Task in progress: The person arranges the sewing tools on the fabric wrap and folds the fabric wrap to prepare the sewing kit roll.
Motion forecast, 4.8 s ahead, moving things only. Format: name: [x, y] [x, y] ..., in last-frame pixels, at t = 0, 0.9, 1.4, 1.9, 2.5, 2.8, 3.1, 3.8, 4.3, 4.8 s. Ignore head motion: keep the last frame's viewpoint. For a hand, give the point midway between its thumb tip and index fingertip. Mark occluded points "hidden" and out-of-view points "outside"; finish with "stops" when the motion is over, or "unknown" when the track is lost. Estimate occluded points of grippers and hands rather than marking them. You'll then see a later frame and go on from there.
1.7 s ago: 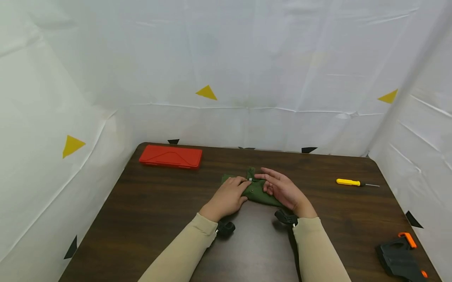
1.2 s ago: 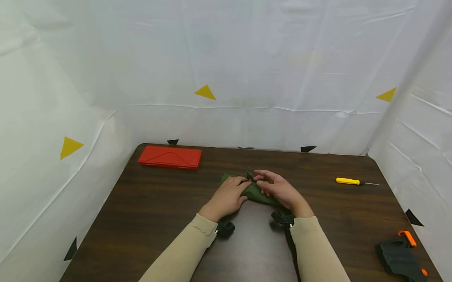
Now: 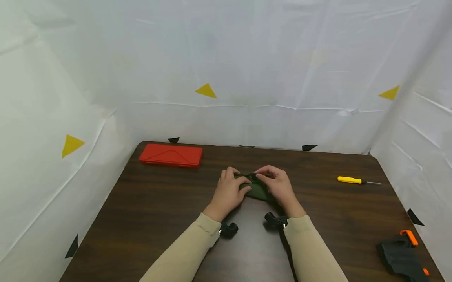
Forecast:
right hand: [255, 174] [250, 179] [250, 181] [249, 186] [248, 186] [248, 187] [249, 186] [248, 184] stops

